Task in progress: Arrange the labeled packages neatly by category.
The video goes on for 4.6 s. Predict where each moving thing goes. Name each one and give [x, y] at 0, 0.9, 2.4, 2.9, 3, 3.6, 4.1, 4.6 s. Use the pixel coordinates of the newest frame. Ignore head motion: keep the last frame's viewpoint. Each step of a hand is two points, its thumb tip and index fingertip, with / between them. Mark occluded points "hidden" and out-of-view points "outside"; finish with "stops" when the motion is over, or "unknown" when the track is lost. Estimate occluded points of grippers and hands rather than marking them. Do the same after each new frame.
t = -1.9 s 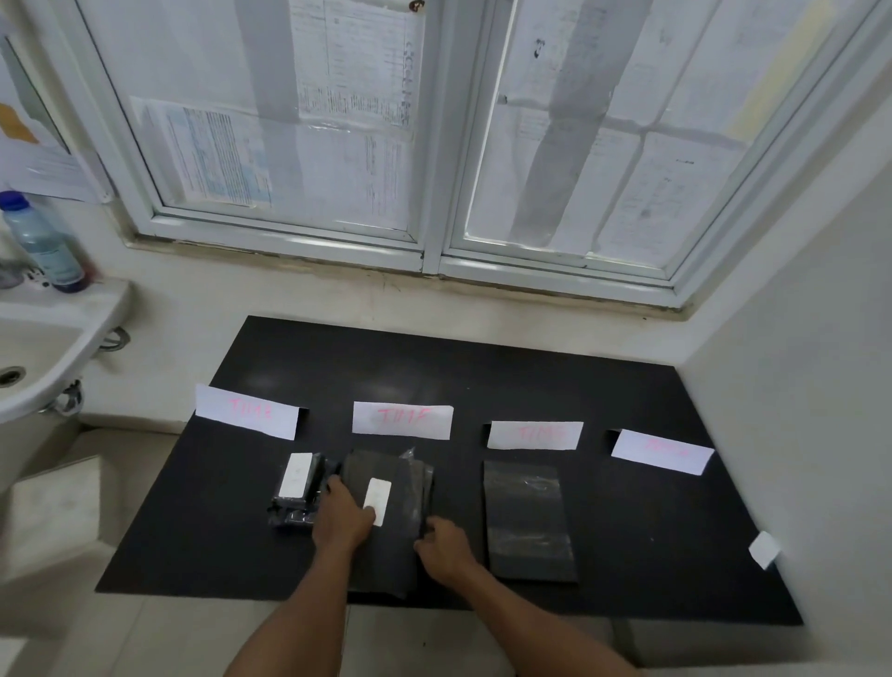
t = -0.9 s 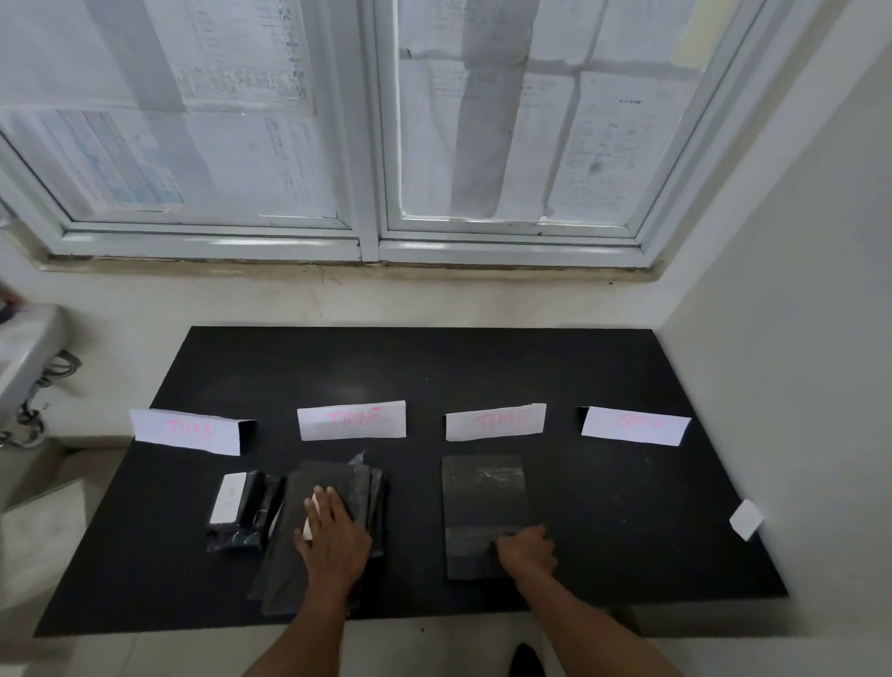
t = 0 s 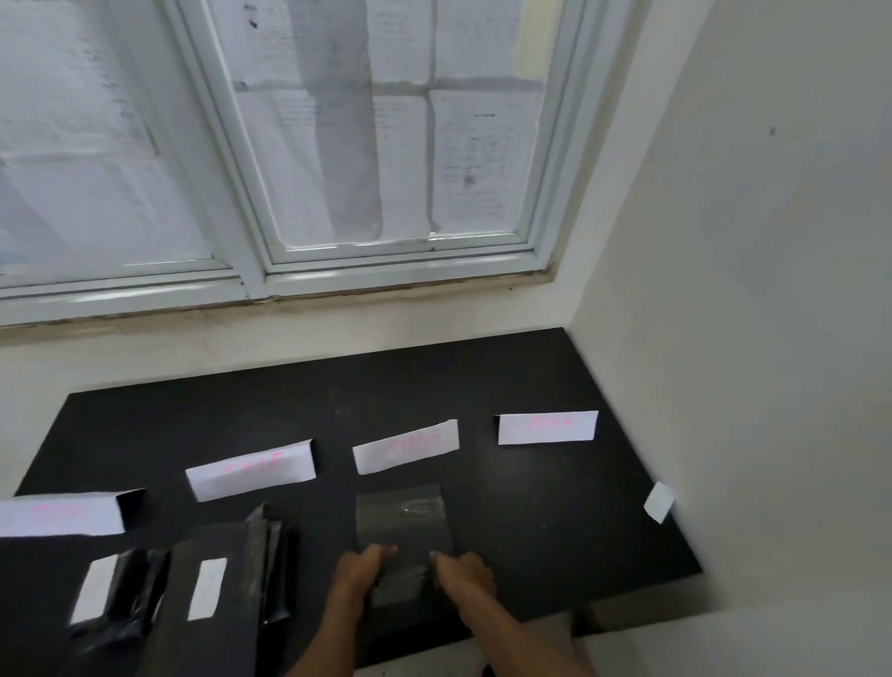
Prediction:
large flat black taped package: [404, 547] [568, 494] [317, 507] [255, 522] [257, 512] [254, 486] [289, 479] [293, 480]
white label sticker: [659, 501] [661, 499] [321, 488] [261, 494] [263, 485] [248, 468] [285, 459] [287, 462]
left hand: [394, 559]/[387, 568] [553, 502]/[554, 480] [301, 536]/[305, 518] [210, 552]/[231, 534] [221, 532]/[233, 524] [218, 452]/[225, 478] [254, 519]/[265, 485] [259, 520]/[278, 496]
right hand: [434, 552]/[456, 571] [674, 508]/[671, 525] [310, 495]/[334, 502] [248, 474]/[320, 424] [251, 460]/[321, 411] [216, 506]/[288, 397] [263, 432]/[346, 384] [263, 440]/[343, 381]

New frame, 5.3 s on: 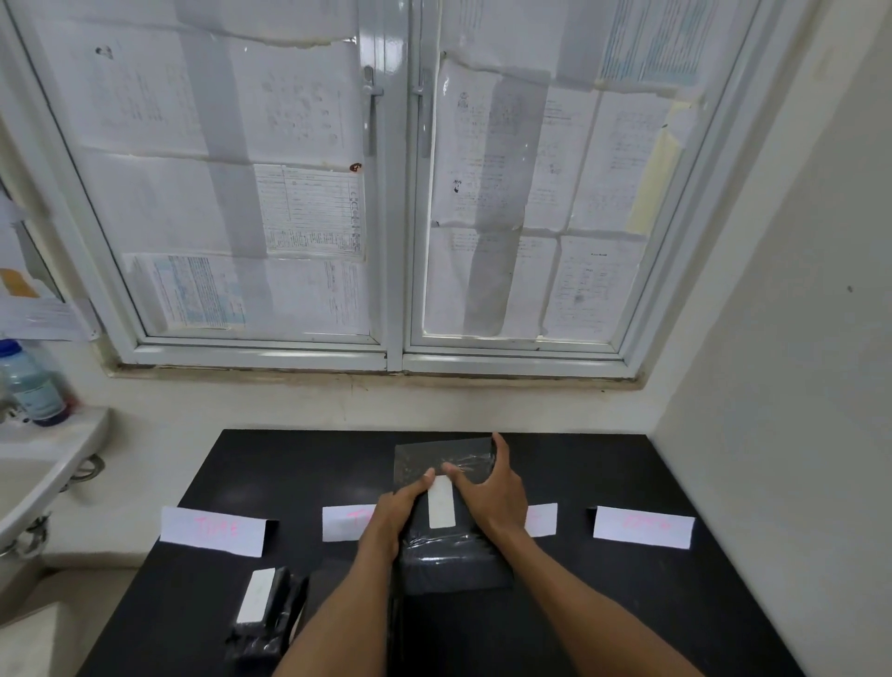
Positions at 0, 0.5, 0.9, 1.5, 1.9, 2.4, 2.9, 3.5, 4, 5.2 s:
large flat black taped package: [450, 515] [424, 495] [418, 478] [420, 504] [419, 509] [447, 510] [525, 441] [624, 478] [617, 470] [620, 466]
white label sticker: [440, 501] [421, 485] [412, 474] [414, 509] [414, 511] [442, 512] [521, 441] [622, 479] [614, 467] [618, 466]
left hand: [444, 475]/[436, 498] [403, 464]/[397, 503] [382, 466]/[392, 487] [396, 504]/[376, 495] [393, 525]/[365, 489] [393, 521]/[405, 502] [492, 443]/[496, 434] [602, 447]/[611, 445] [589, 447]/[569, 439] [311, 619]/[319, 595]
right hand: [447, 464]/[495, 433] [433, 498]/[498, 454] [438, 503]/[454, 488] [412, 499]/[475, 497] [412, 508]/[473, 488] [490, 510]/[506, 497] [582, 427]/[571, 434] [651, 448]/[663, 464] [625, 440]/[645, 443] [362, 633]/[392, 641]

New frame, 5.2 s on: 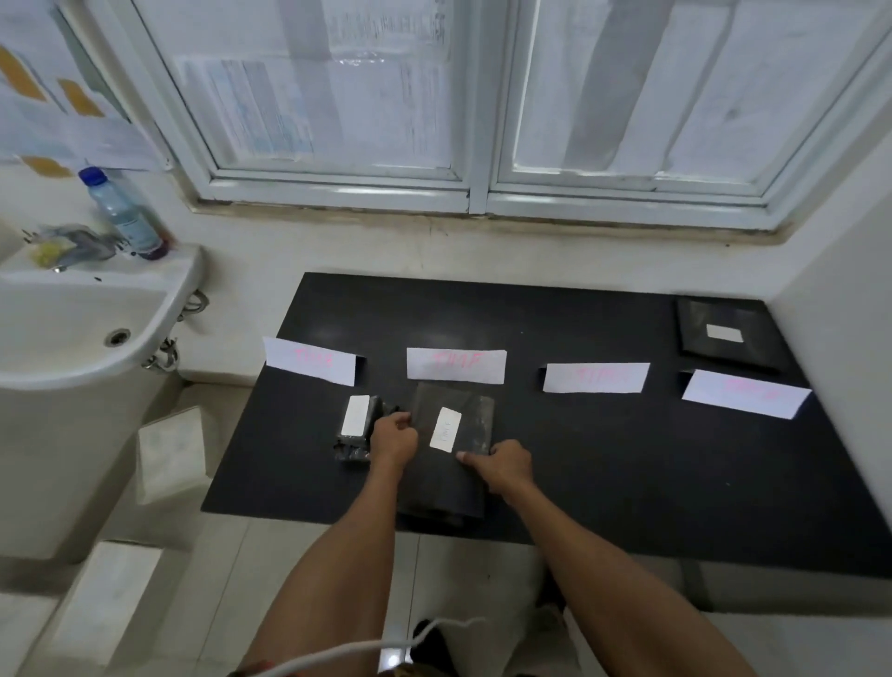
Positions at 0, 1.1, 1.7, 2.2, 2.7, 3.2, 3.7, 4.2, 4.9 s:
flat glossy black labeled package: [449, 447] [464, 320] [456, 329] [453, 315] stops
flat matte black labeled package: hidden [439, 469] [439, 469] [439, 469] [439, 456] [453, 442] [471, 415] [448, 350] [357, 326]
left hand: [407, 440]/[412, 421] [450, 286]/[404, 266] [422, 292]/[412, 273] [424, 322]/[424, 301] [412, 487]/[421, 442] [403, 443]/[415, 416] [442, 367]/[443, 367] [406, 305]/[411, 310] [307, 284]/[308, 289]
right hand: [454, 456]/[479, 464] [498, 266]/[501, 287] [475, 302]/[481, 311] [483, 330]/[488, 327] [441, 464]/[477, 455] [496, 434]/[486, 435] [506, 362]/[498, 367] [479, 296]/[482, 308] [367, 283]/[384, 297]

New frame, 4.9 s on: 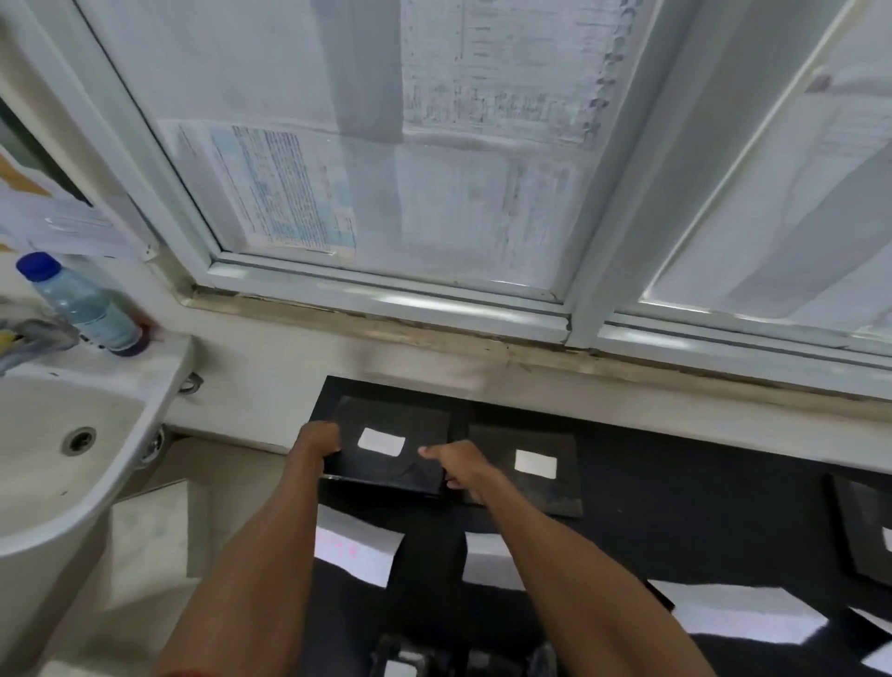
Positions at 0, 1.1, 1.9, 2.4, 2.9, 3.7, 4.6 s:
flat matte black labeled package: [387, 445] [373, 422] stops
small black labeled box: [401, 664] outside outside [466, 623] [376, 448] [373, 426] [370, 425]
left hand: [331, 433]/[332, 430] outside outside [454, 651]/[448, 662] [352, 435]/[350, 459] [346, 423]/[348, 424] outside
right hand: [419, 449]/[436, 454] outside outside outside/[497, 655] [378, 478]/[396, 439] [376, 449]/[385, 417] outside

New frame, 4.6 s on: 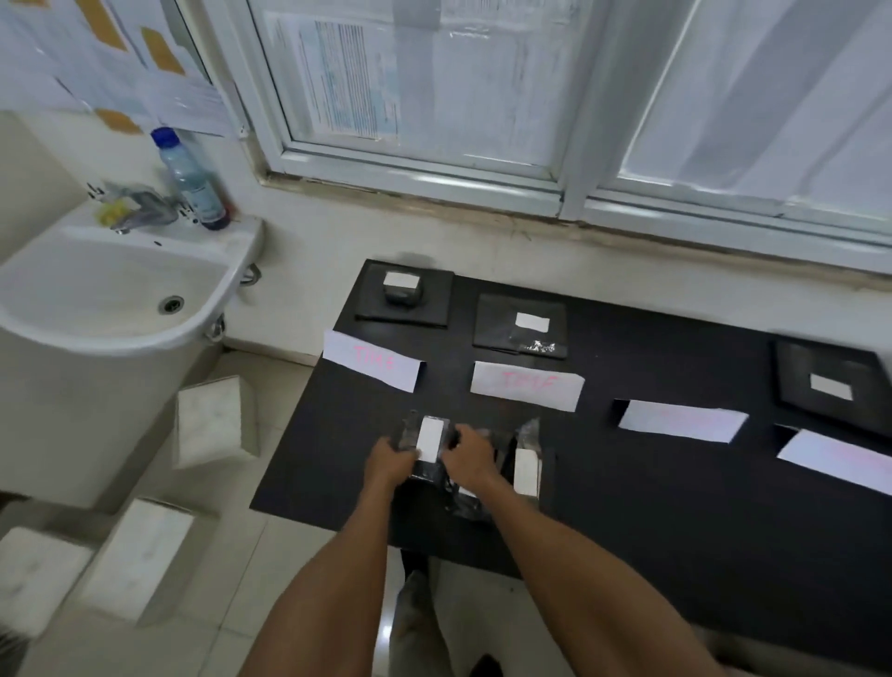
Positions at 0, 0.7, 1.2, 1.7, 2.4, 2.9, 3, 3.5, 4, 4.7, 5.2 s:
small plastic-wrapped black package: [429, 447] [440, 457] [587, 375] [651, 364] [673, 350] [665, 355] stops
oblong plastic-wrapped black package: [470, 497] [470, 497] [470, 497] [470, 497] [470, 497] [470, 497] [470, 497] [476, 481] [479, 473] [515, 426] [501, 425]
left hand: [418, 455]/[407, 448] [401, 462]/[420, 444] [586, 356]/[579, 328] [684, 323]/[649, 301] [658, 324]/[641, 308] [463, 438]/[456, 420] [446, 459]/[443, 443] [473, 500]/[465, 506] [472, 483]/[467, 474] [500, 441]/[506, 409] [481, 421]/[493, 405]
right hand: [444, 452]/[445, 443] [443, 433]/[461, 431] [632, 350]/[636, 371] [690, 355]/[690, 353] [670, 334]/[683, 326] [504, 459]/[501, 452] [496, 477]/[495, 468] [484, 484]/[498, 484] [484, 454]/[512, 458] [533, 419]/[554, 424] [523, 421]/[530, 389]

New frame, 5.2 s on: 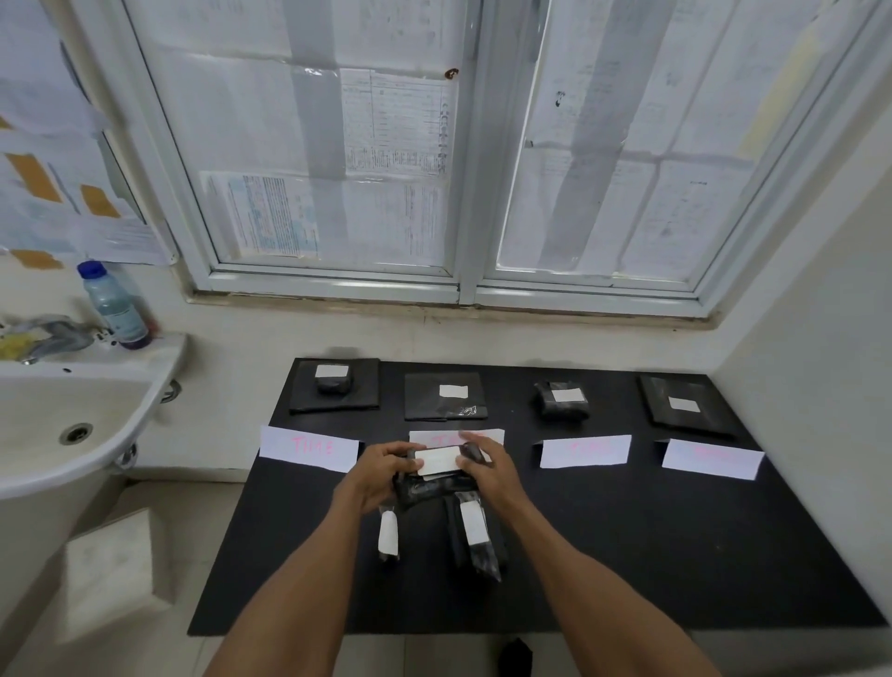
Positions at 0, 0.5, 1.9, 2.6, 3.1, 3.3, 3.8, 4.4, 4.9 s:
oblong plastic-wrapped black package: [438, 469] [428, 518] [422, 533] hidden hidden hidden hidden hidden hidden
slim small black labeled package: [474, 522] hidden [423, 477] [535, 425] [641, 401] [671, 400] [677, 402] [680, 405] [687, 392]
left hand: [420, 470]/[429, 455] [414, 516]/[408, 509] [406, 494]/[409, 471] [524, 431]/[525, 414] [640, 393]/[637, 381] [674, 392]/[670, 381] [679, 394]/[671, 384] [678, 395]/[675, 387] [654, 377]/[652, 367]
right hand: [455, 463]/[456, 435] [438, 540]/[444, 502] [436, 497]/[441, 469] [550, 435]/[554, 419] [660, 401]/[663, 391] [691, 397]/[694, 390] [702, 395]/[700, 390] [704, 398]/[703, 393] [694, 390]/[693, 383]

